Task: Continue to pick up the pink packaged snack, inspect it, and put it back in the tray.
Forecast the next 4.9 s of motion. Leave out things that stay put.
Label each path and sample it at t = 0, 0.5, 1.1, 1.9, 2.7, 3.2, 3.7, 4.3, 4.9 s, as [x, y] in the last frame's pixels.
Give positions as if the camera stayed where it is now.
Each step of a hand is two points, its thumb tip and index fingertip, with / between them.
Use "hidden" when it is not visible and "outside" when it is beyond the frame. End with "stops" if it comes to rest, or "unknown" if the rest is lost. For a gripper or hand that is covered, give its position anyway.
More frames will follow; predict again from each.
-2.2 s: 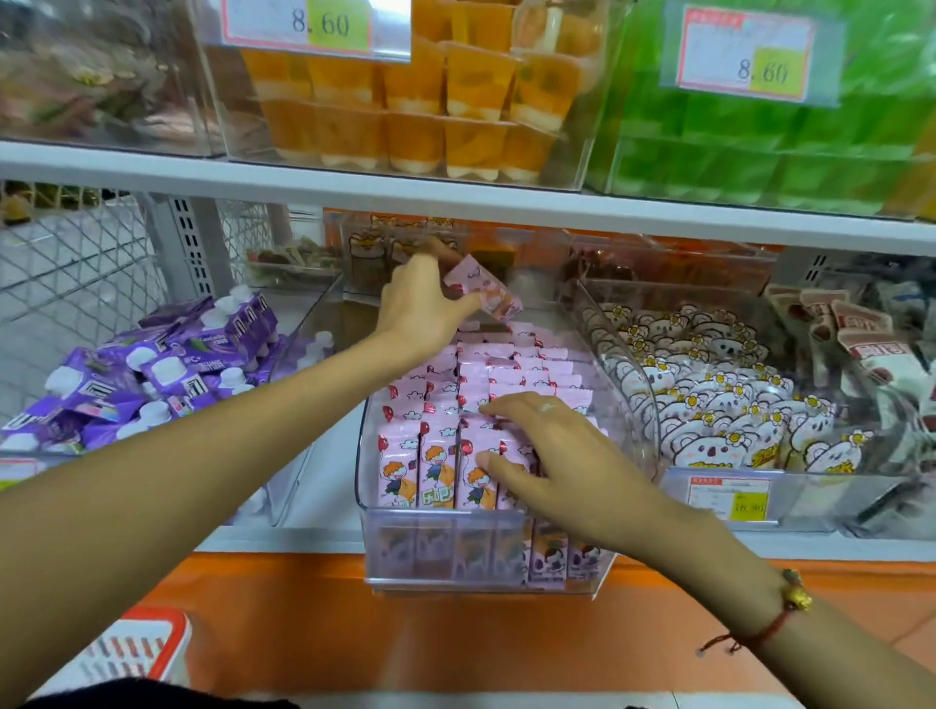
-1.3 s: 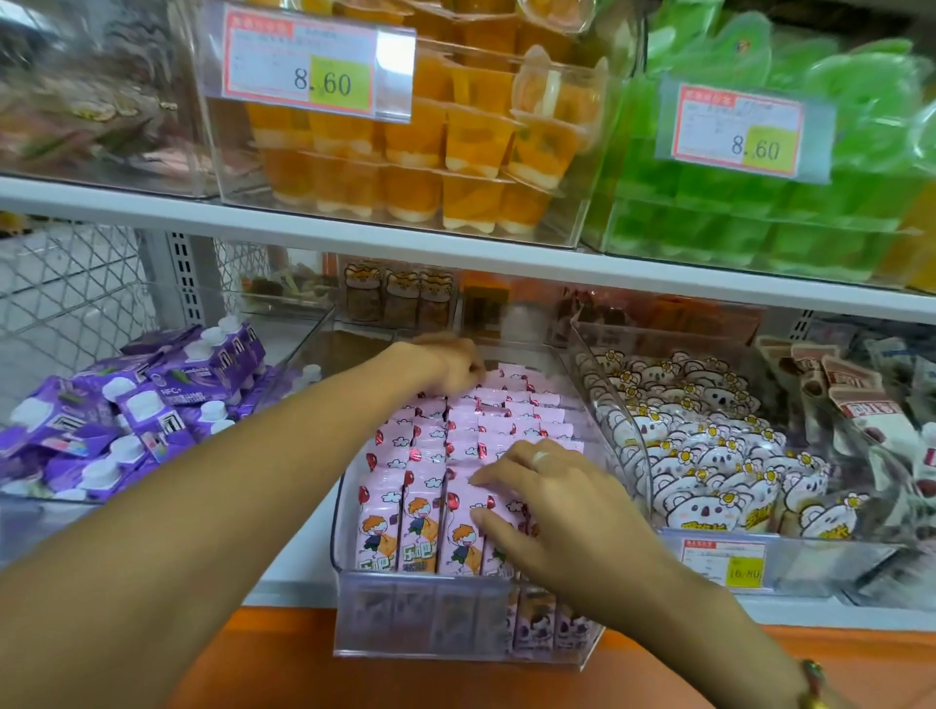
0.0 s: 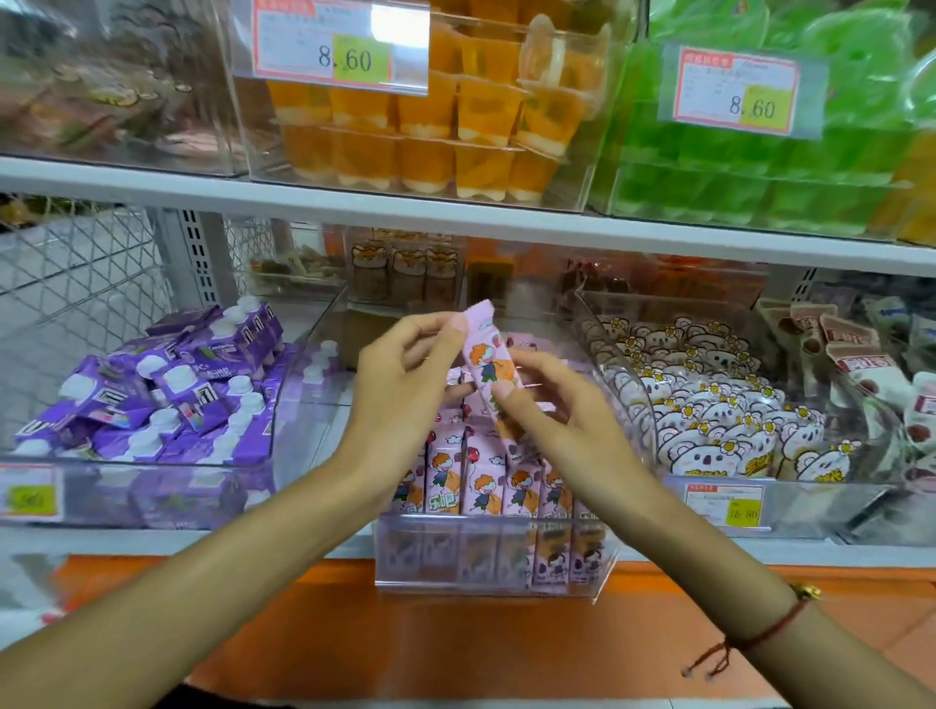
pink cartoon snack packet: [493, 373] [516, 360] [513, 373] [511, 375] [527, 367] [493, 329] [497, 335] hidden hidden
left hand: [459, 320]/[471, 313] [528, 394]/[502, 344] [512, 378]/[516, 334] [499, 398]/[517, 343] [509, 384]/[513, 339] [482, 340]/[476, 298] [502, 341]/[492, 295] [502, 347]/[500, 335] [513, 324]/[506, 325]
right hand: [492, 377]/[485, 357] [519, 363]/[521, 355] [518, 367]/[521, 347] [511, 400]/[520, 350] [578, 337]/[568, 330] [522, 382]/[560, 326] [483, 453]/[484, 403] [483, 455]/[480, 406] [484, 450]/[477, 419]

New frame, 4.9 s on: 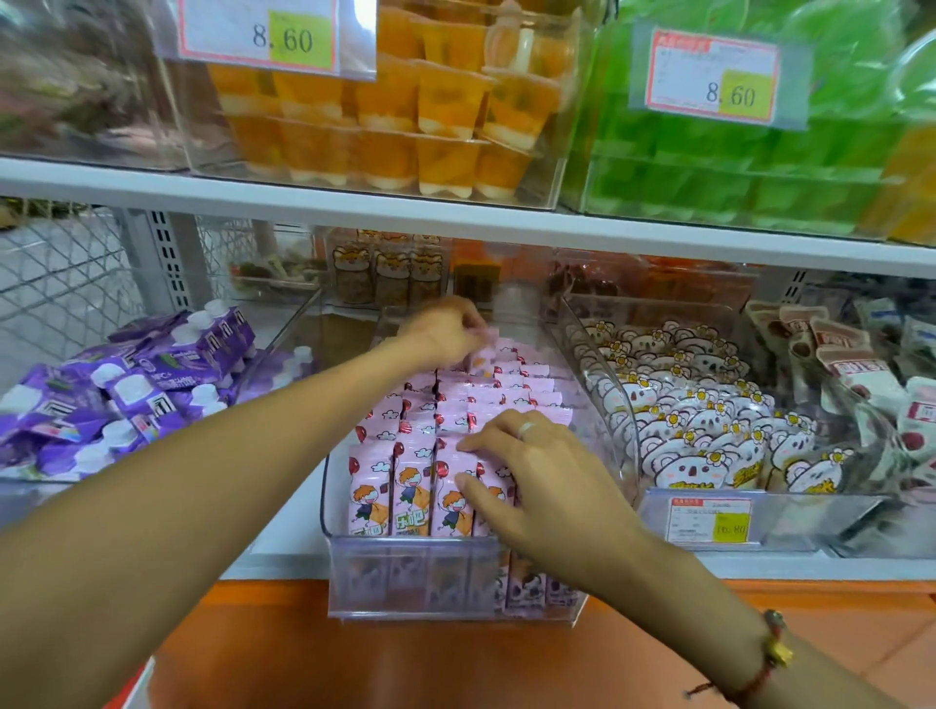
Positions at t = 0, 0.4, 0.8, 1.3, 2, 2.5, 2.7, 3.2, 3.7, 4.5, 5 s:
pink cartoon snack packet: [483, 355] [442, 318] [448, 366] [480, 367] [481, 368] [473, 379] [463, 384] [454, 344] [507, 349] [461, 338] hidden
left hand: [492, 328]/[486, 330] [416, 269]/[416, 268] [403, 325]/[411, 307] [501, 413]/[464, 359] [484, 401]/[486, 355] [472, 411]/[475, 357] [453, 415]/[465, 355] [460, 375]/[449, 344] [471, 395]/[467, 330] [465, 345]/[464, 304] [491, 365]/[485, 342]
right hand: [452, 464]/[448, 430] [456, 449]/[458, 433] [460, 386]/[445, 369] [471, 373]/[476, 375] [492, 365]/[494, 367] [479, 388]/[487, 338] [457, 413]/[474, 364] [456, 416]/[479, 335] [546, 338]/[553, 322] [447, 470]/[445, 410] [451, 465]/[447, 417]

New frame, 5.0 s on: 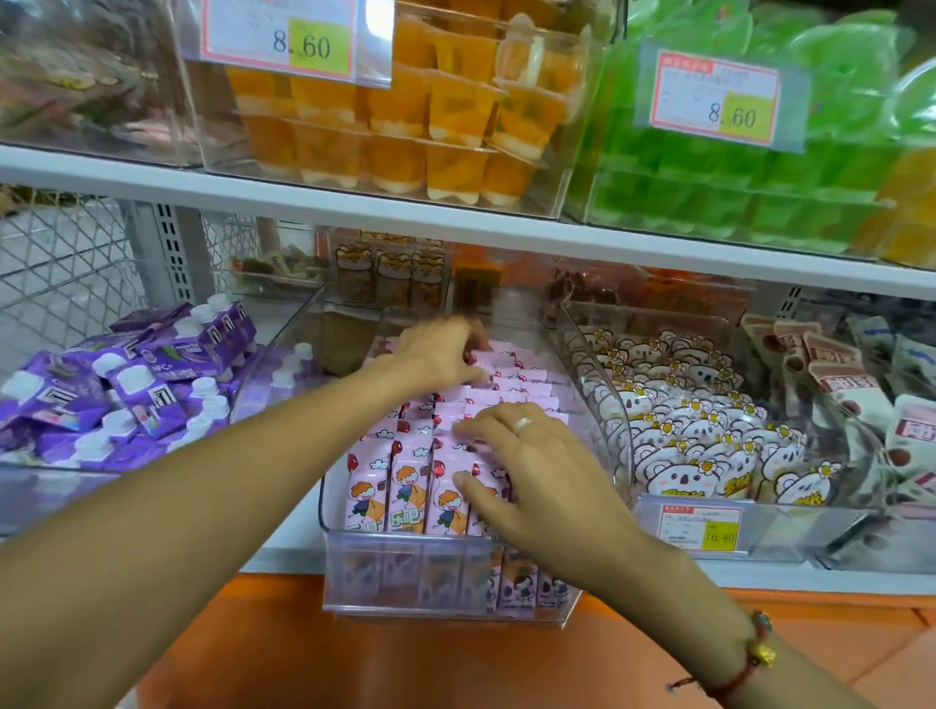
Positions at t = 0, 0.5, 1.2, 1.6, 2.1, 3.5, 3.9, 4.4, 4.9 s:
pink cartoon snack packet: hidden hidden [443, 340] [474, 411] [496, 378] [464, 363] [459, 373] [489, 353] [463, 348]
left hand: [490, 368]/[484, 346] [492, 379]/[490, 383] [397, 257]/[415, 261] [446, 356]/[453, 333] [493, 409]/[480, 360] [465, 404]/[463, 351] [455, 362]/[401, 276] [446, 376]/[451, 317] [464, 356]/[463, 313]
right hand: [449, 466]/[445, 419] [447, 493]/[444, 444] [452, 451]/[467, 442] [457, 413]/[455, 401] [506, 370]/[494, 360] [472, 406]/[487, 335] [482, 396]/[488, 358] [532, 361]/[544, 341] [446, 482]/[444, 440]

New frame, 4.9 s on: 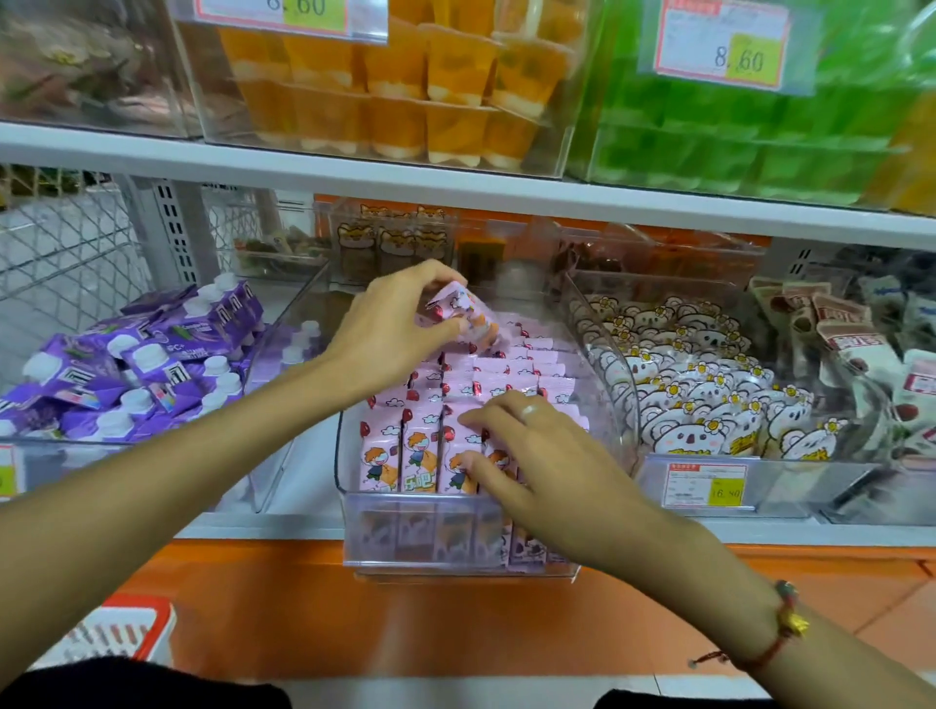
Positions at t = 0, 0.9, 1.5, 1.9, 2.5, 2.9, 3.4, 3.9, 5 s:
pink cartoon snack packet: hidden hidden [484, 325] [451, 358] [494, 349] [504, 356] [497, 368] [492, 349] [488, 334]
left hand: [471, 323]/[469, 281] [496, 357]/[489, 351] [476, 276]/[479, 272] [427, 284]/[427, 289] [513, 409]/[480, 344] [496, 387]/[494, 350] [492, 347]/[513, 362] [491, 386]/[485, 331] [468, 330]/[458, 286]
right hand: [457, 444]/[454, 405] [461, 449]/[450, 406] [467, 442]/[460, 393] [487, 378]/[505, 367] [490, 359]/[494, 362] [506, 361]/[500, 338] [515, 353]/[512, 356] [509, 380]/[506, 322] [514, 356]/[524, 328]

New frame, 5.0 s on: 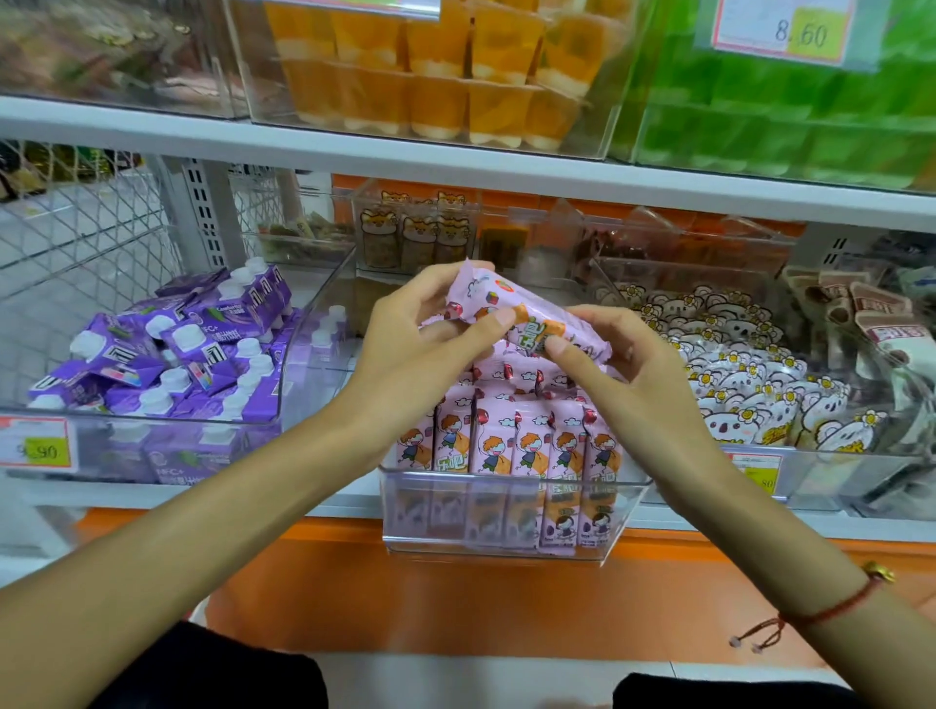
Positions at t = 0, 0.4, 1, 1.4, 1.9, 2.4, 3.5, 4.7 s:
pink cartoon snack packet: [526, 317] [491, 317] hidden hidden hidden hidden hidden hidden
pink cartoon snack packet: hidden hidden hidden hidden [522, 330] [524, 323] [536, 342] [549, 344]
left hand: [508, 313]/[497, 269] [517, 326]/[486, 293] [536, 347]/[520, 334] [532, 345]/[526, 333] [520, 279]/[522, 276] [499, 273]/[507, 263] [554, 372]/[527, 326] [566, 376]/[535, 331]
right hand: [552, 340]/[562, 312] [492, 430]/[488, 384] [504, 431]/[487, 385] [544, 399]/[530, 362] [528, 424]/[515, 386] [532, 351]/[521, 315] [548, 342]/[554, 322] [546, 330]/[557, 331]

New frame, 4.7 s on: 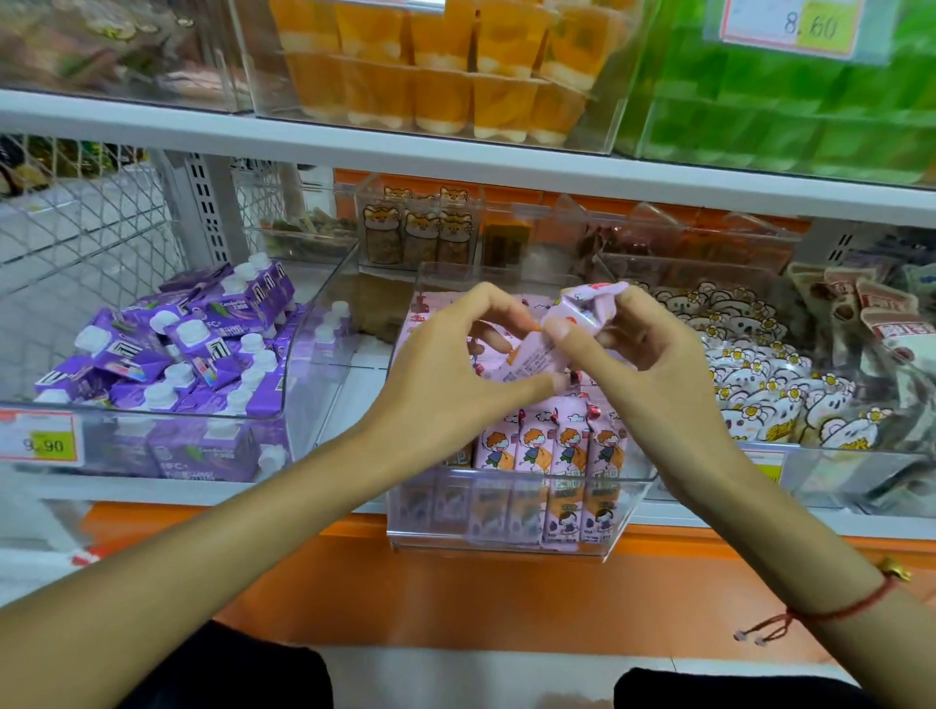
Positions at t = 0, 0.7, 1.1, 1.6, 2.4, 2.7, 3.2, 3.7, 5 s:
pink cartoon snack packet: [553, 339] [477, 255] [476, 264] [492, 260] hidden hidden hidden hidden hidden
left hand: [571, 371]/[539, 326] [492, 284]/[480, 255] [491, 290]/[481, 257] [512, 282]/[493, 227] [532, 345]/[543, 340] [536, 396]/[543, 379] [532, 416]/[527, 396] [536, 377]/[537, 377] [511, 301]/[498, 259]
right hand: [551, 325]/[561, 326] [515, 413]/[521, 371] [480, 448]/[518, 392] [485, 449]/[521, 400] [519, 435]/[518, 388] [532, 435]/[524, 383] [540, 436]/[539, 401] [535, 435]/[531, 391] [537, 344]/[527, 319]

